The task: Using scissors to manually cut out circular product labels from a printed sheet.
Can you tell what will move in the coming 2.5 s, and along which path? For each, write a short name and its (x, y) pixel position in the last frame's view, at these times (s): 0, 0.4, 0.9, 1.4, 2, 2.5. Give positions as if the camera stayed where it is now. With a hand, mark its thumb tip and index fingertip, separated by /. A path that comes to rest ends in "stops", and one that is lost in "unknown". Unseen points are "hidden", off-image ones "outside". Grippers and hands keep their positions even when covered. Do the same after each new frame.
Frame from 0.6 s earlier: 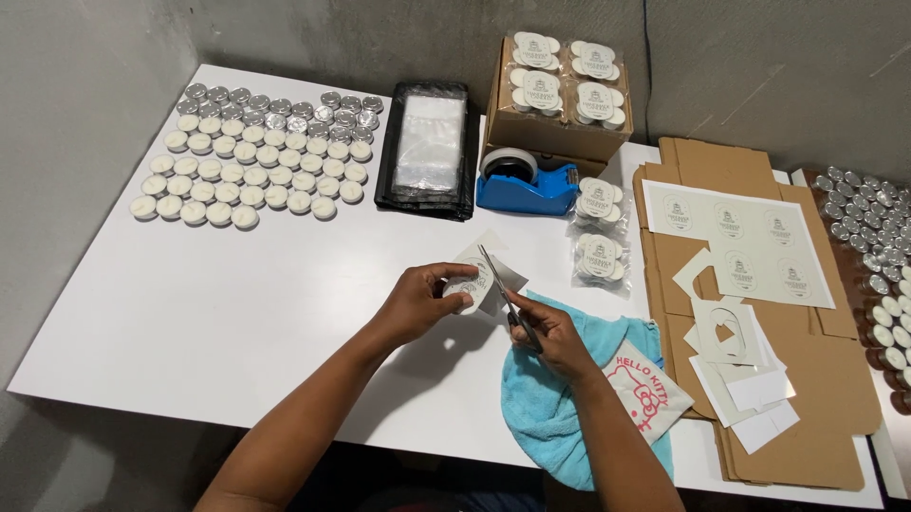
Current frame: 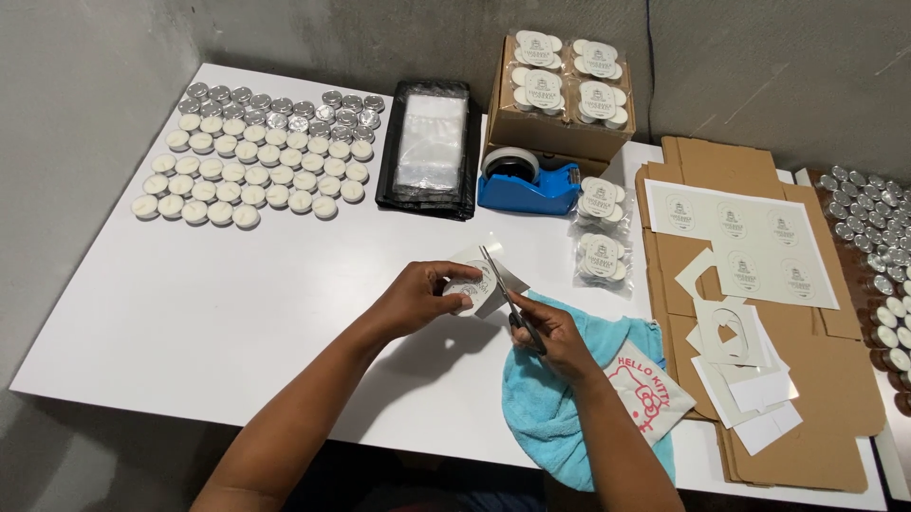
printed label paper piece: (475, 282) (472, 281) (472, 276) (469, 274) (466, 276) (451, 275)
left hand: (467, 304)/(478, 276) (466, 304)/(476, 276) (459, 297)/(468, 273) (454, 291)/(462, 266) (446, 290)/(458, 266) (432, 281)/(443, 265)
right hand: (513, 332)/(508, 294) (512, 334)/(506, 294) (510, 330)/(505, 289) (510, 330)/(506, 291) (513, 334)/(509, 298) (523, 315)/(513, 292)

